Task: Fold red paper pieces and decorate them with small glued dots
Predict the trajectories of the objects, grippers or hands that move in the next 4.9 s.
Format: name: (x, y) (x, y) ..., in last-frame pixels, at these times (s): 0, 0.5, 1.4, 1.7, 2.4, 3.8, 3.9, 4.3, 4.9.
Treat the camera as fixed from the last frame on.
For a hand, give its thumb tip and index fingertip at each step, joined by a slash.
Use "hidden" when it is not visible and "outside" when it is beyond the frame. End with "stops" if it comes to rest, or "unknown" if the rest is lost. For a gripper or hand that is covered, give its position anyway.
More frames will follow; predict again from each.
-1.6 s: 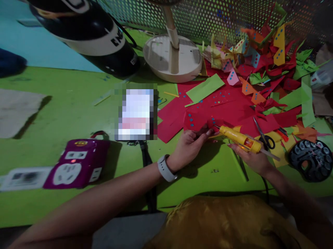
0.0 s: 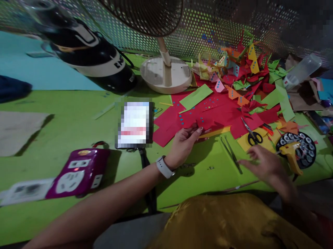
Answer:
metal tweezers: (231, 154) (242, 144) (246, 106) (235, 91) (209, 94) (214, 91) (216, 88) (222, 101) (222, 112)
light green paper rectangle: (196, 97) (196, 97) (196, 97) (196, 97) (194, 95) (189, 96) stops
left hand: (206, 129)/(205, 129) (205, 128)/(205, 129) (205, 127)/(204, 131) (205, 128)/(208, 132) (208, 132)/(211, 140) (207, 130)/(209, 135) (204, 128)/(207, 132) (202, 125)/(201, 129) (202, 125)/(204, 130)
right hand: (244, 158)/(251, 156) (243, 147)/(237, 142) (236, 108)/(233, 107) (227, 87)/(227, 91) (197, 93)/(200, 99) (202, 89)/(205, 95) (206, 86)/(208, 92) (221, 97)/(220, 103) (220, 110)/(219, 113)

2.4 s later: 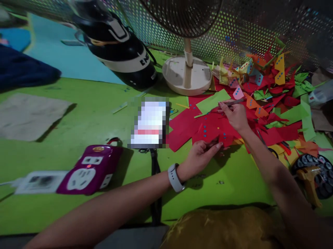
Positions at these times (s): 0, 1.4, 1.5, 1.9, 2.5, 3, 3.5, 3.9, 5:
metal tweezers: (231, 104) (238, 102) (242, 100) (251, 119) (247, 129) (250, 129) (251, 133) (249, 143) (249, 144)
folded red paper butterfly with blue dots: (213, 135) (211, 133) (210, 132) (208, 130) stops
left hand: (225, 145)/(225, 152) (224, 142)/(224, 146) (222, 140)/(222, 143) (220, 137)/(216, 139) (219, 136)/(218, 140) (220, 137)/(219, 141) (220, 137)/(219, 139) (216, 135)/(217, 138) (217, 137)/(217, 138)
right hand: (218, 101)/(218, 106) (224, 98)/(224, 103) (229, 95)/(228, 101) (246, 111)/(242, 115) (242, 123)/(238, 126) (242, 124)/(240, 126) (241, 128)/(239, 129) (235, 141)/(229, 139) (235, 141)/(229, 139)

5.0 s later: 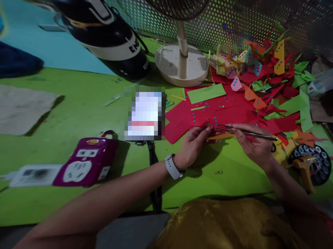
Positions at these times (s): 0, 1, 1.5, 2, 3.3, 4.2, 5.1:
metal tweezers: (247, 132) (245, 133) (246, 132) (247, 118) (245, 119) (239, 127) (230, 134)
folded red paper butterfly with blue dots: (206, 121) (206, 121) (206, 121) (206, 122) (206, 123) (211, 126) (208, 124)
left hand: (214, 128)/(215, 130) (215, 128)/(216, 130) (215, 128)/(216, 130) (215, 128)/(215, 130) (215, 129)/(216, 131) (218, 134)/(218, 137) (220, 135)/(218, 131)
right hand: (233, 131)/(227, 129) (232, 132)/(227, 128) (234, 131)/(229, 128) (243, 114)/(241, 117) (240, 115)/(239, 117) (229, 126)/(232, 131) (223, 135)/(223, 139)

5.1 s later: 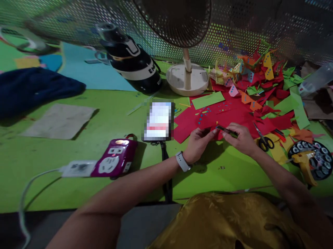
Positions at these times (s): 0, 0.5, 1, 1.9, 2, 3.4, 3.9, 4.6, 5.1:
metal tweezers: (228, 132) (227, 134) (240, 121) (256, 109) (253, 113) (237, 129) (247, 117) (238, 124) (236, 128)
folded red paper butterfly with blue dots: (209, 124) (208, 128) (216, 126) (220, 132) stops
right hand: (222, 133)/(223, 137) (221, 136)/(222, 139) (229, 124)/(231, 127) (244, 107)/(251, 119) (240, 110)/(248, 121) (226, 126)/(233, 134) (231, 118)/(238, 125) (222, 134)/(231, 136) (222, 140)/(230, 138)

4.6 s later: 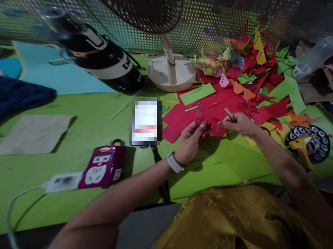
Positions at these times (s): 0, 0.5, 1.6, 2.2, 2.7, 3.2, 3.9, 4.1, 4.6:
metal tweezers: (231, 116) (229, 121) (229, 118) (228, 117) (235, 111) (247, 104) (249, 100) (250, 99) (254, 100)
folded red paper butterfly with blue dots: (210, 124) (210, 125) (210, 124) (211, 125) (208, 118) (212, 120) (218, 124) stops
right hand: (214, 128)/(225, 130) (215, 135)/(225, 132) (212, 129)/(219, 128) (212, 126)/(220, 127) (221, 119)/(226, 118) (234, 109)/(239, 112) (230, 106)/(237, 110) (231, 105)/(237, 110) (238, 100)/(233, 109)

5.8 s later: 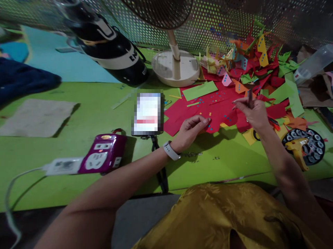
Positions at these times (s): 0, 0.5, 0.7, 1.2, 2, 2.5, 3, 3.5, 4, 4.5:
metal tweezers: (250, 99) (228, 116) (226, 117) (228, 118) (256, 98) (231, 115) (223, 121) (227, 121) (225, 120) (234, 112)
folded red paper butterfly with blue dots: (219, 121) (213, 122) (213, 123) (210, 120) (215, 118) (220, 129) (217, 134) stops
left hand: (210, 120)/(207, 127) (210, 120)/(207, 125) (210, 120)/(208, 126) (207, 117)/(204, 125) (205, 118)/(202, 124) (219, 133)/(216, 133) (221, 137)/(216, 142) stops
right hand: (234, 103)/(236, 105) (208, 119)/(221, 129) (206, 121)/(220, 128) (211, 126)/(217, 124) (236, 100)/(239, 106) (216, 125)/(224, 125) (209, 133)/(219, 132) (218, 133)/(221, 130) (213, 132)/(219, 130) (217, 119)/(223, 123)

